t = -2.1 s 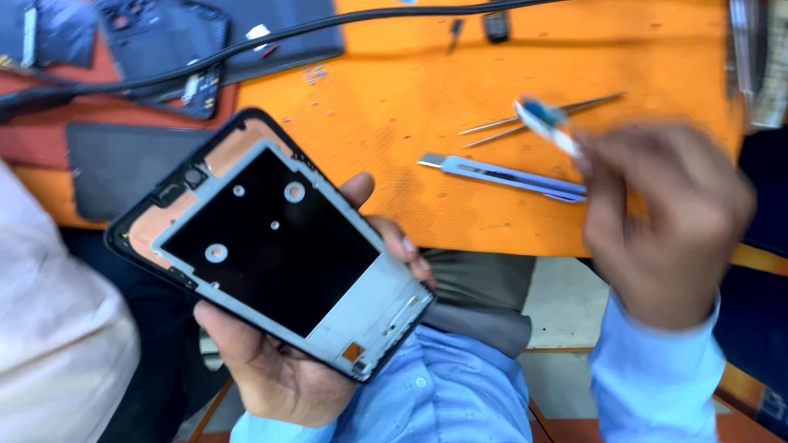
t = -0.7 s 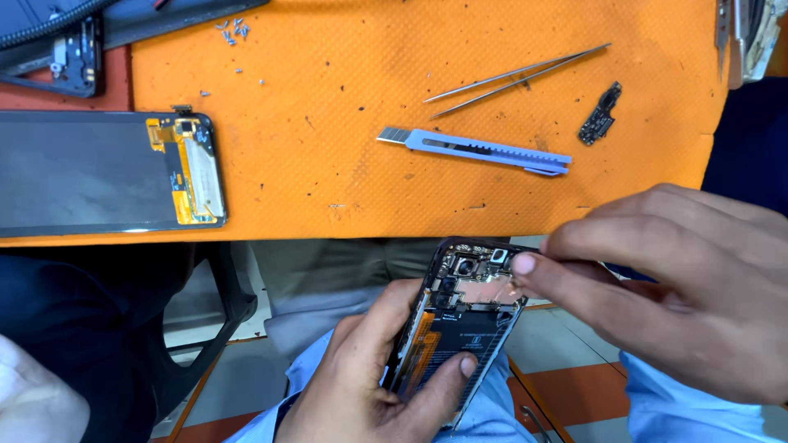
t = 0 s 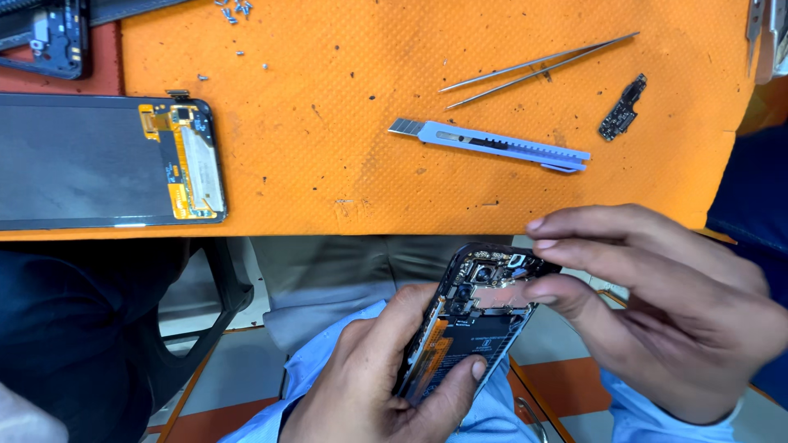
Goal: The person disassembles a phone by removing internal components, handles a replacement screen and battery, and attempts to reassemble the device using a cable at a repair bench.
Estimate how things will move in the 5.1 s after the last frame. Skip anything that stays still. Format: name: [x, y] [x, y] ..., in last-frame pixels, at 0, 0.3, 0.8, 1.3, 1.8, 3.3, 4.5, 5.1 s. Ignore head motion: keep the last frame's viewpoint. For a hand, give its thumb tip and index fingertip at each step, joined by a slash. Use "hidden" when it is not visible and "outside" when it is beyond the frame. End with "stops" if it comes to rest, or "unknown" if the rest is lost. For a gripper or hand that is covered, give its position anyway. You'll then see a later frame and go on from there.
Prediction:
opened phone chassis with battery: [468, 330] [472, 329] [469, 325] [476, 327] [486, 340] [463, 363] [352, 222] [269, 220]
left hand: [480, 371]/[475, 296] [478, 375]/[476, 301] [466, 370]/[470, 292] [471, 378]/[481, 292] [469, 383]/[485, 316] [504, 440]/[580, 387] [414, 298]/[342, 155] unknown
right hand: [532, 266]/[554, 231] [541, 261]/[550, 235] [540, 267]/[538, 235] [550, 286]/[540, 248] [549, 301]/[554, 260] [586, 289]/[624, 238] [447, 348]/[447, 326] [492, 232]/[511, 211]

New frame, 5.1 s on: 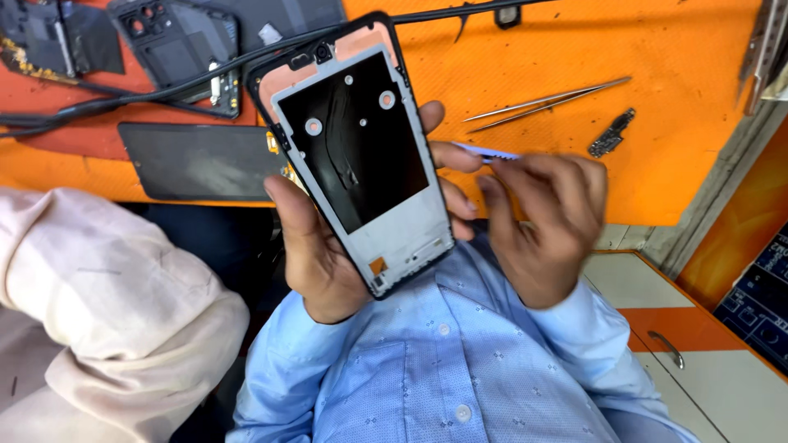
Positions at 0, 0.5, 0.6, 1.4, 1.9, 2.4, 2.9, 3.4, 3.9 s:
opened phone chassis with battery: [357, 158] [362, 192] [361, 193] [342, 151] [383, 197] [200, 301] [274, 229] [225, 181] [366, 123]
replacement screen with printed film: outside outside outside outside outside outside outside hidden [581, 124]
light blue utility knife: [492, 155] [492, 155] [492, 155] [492, 141] [695, 15] stops
left hand: [259, 184]/[424, 110] [266, 275]/[425, 136] [270, 285]/[428, 145] [268, 163]/[374, 106] [327, 196]/[419, 167] [73, 354]/[255, 218] [172, 238]/[311, 159] [110, 200]/[258, 106] [293, 144]/[410, 81]
right hand: [489, 177]/[500, 161] [461, 246]/[457, 240] [458, 243]/[448, 242] [505, 147]/[519, 135] [487, 91]/[494, 86] [249, 99]/[231, 67] outside outside [540, 212]/[552, 179]

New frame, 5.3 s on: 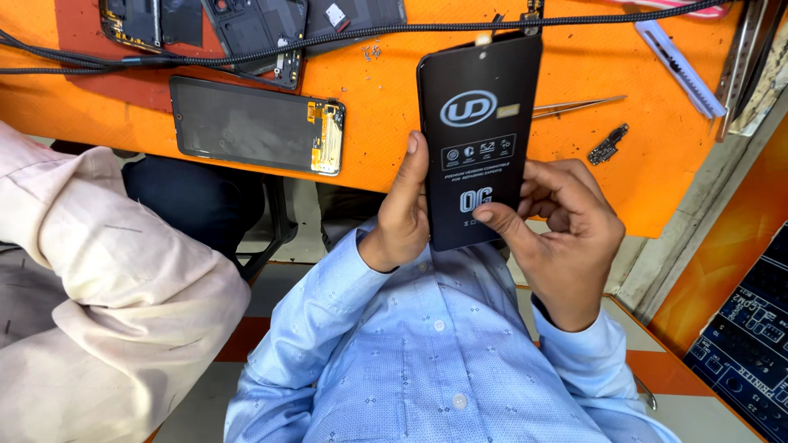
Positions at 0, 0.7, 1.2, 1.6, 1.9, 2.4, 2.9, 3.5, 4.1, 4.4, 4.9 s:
opened phone chassis with battery: [474, 150] [482, 162] [612, 136] [610, 149] [573, 141] hidden hidden hidden hidden [505, 130] [432, 141]
replacement screen with printed film: [477, 141] [486, 156] [621, 134] [618, 149] [586, 131] [560, 124] [565, 126] [567, 129] [601, 113] [495, 121] hidden
left hand: [410, 137]/[501, 139] [422, 142]/[512, 147] [497, 262]/[477, 222] [500, 247]/[478, 230] [481, 221]/[469, 208] [508, 217]/[498, 220] [508, 219]/[498, 216] [495, 215]/[493, 204] [465, 200]/[443, 165] [563, 236]/[498, 98] [465, 158]/[495, 124]
right hand: [477, 207]/[506, 168] [505, 210]/[507, 180] [574, 189]/[569, 163] [568, 200]/[567, 173] [563, 192]/[572, 151] [565, 159]/[565, 123] [564, 159]/[572, 121] [564, 159]/[577, 135] [550, 174]/[587, 136] [482, 222]/[519, 191] [586, 192]/[586, 181]

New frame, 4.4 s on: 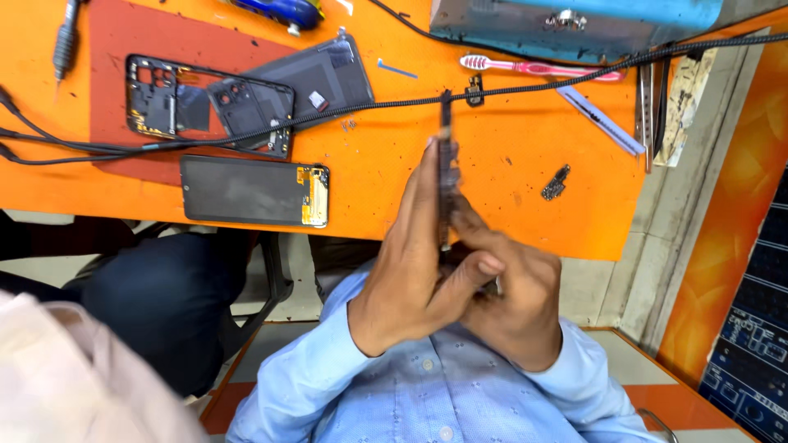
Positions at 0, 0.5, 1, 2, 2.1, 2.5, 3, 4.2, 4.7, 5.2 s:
opened phone chassis with battery: [448, 172] [390, 185] [389, 187] [398, 189] [398, 188] [393, 189] [392, 197] [386, 240] [388, 215] [425, 154]
left hand: [502, 254]/[430, 149] [416, 197]/[441, 169] [412, 197]/[438, 169] [422, 204]/[449, 180] [423, 203]/[449, 178] [420, 203]/[449, 179] [426, 206]/[445, 177] [437, 245]/[446, 214] [442, 240]/[444, 206] [438, 135]/[457, 147]
right hand: [447, 251]/[472, 221] [534, 219]/[534, 210] [499, 256]/[489, 246] [503, 270]/[493, 257] [502, 262]/[489, 252] [499, 258]/[492, 245] [513, 262]/[494, 256] [486, 277]/[484, 247] [484, 256]/[482, 235] [487, 186]/[478, 175]

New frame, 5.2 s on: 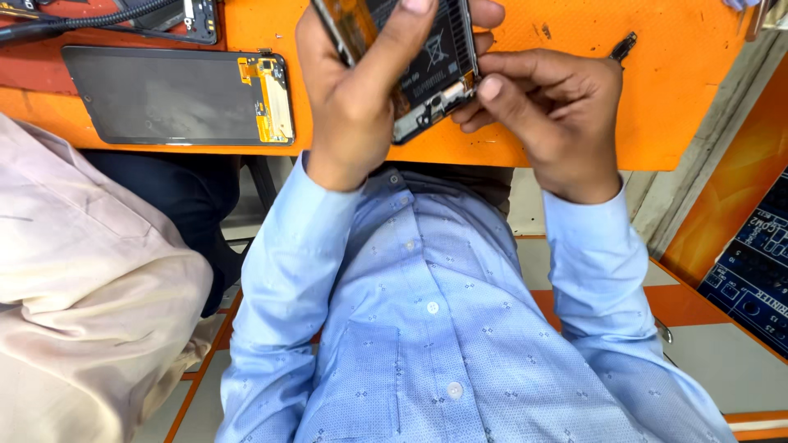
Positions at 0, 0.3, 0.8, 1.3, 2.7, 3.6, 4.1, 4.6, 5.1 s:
opened phone chassis with battery: [400, 31] outside outside outside [409, 39] [422, 44] [424, 47] [426, 48] [418, 42]
left hand: outside/[447, 12] outside outside outside outside [418, 5]/[438, 3] [423, 7]/[424, 20] [421, 9]/[416, 18] outside/[424, 9]
right hand: [492, 78]/[479, 64] [483, 69]/[475, 56] [481, 74]/[476, 59] [484, 85]/[485, 65] [467, 83]/[468, 66] [480, 66]/[501, 45] [479, 65]/[508, 51] [471, 67]/[502, 42] [476, 65]/[503, 54]

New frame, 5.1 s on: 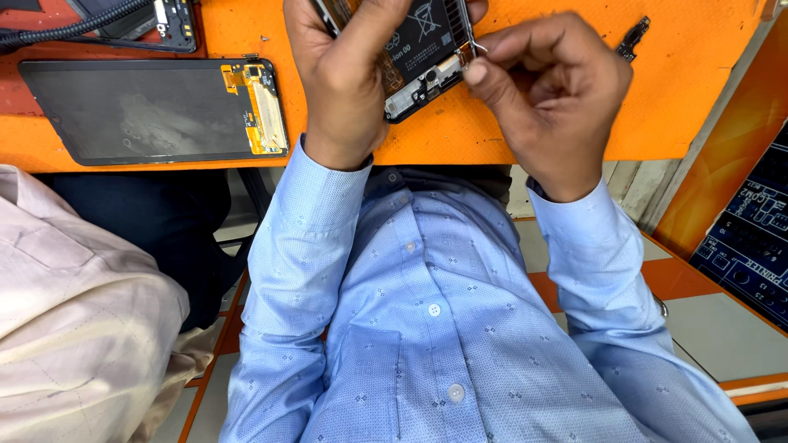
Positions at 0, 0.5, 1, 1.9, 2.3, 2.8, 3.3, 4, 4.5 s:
opened phone chassis with battery: [406, 39] [414, 45] [416, 42] [418, 44] [424, 46] [423, 46] [421, 48] [417, 52] [418, 53]
left hand: outside/[411, 4] outside outside/[421, 0] outside/[377, 17] outside/[401, 27] [407, 1]/[404, 33] [406, 2]/[400, 19] [396, 7]/[388, 21] [395, 12]/[388, 32]
right hand: [470, 62]/[500, 48] [484, 60]/[474, 62] [483, 61]/[483, 62] [481, 57]/[486, 47] [490, 56]/[491, 46] [478, 56]/[493, 23] [478, 55]/[505, 23] [474, 60]/[498, 35] [472, 57]/[497, 48]

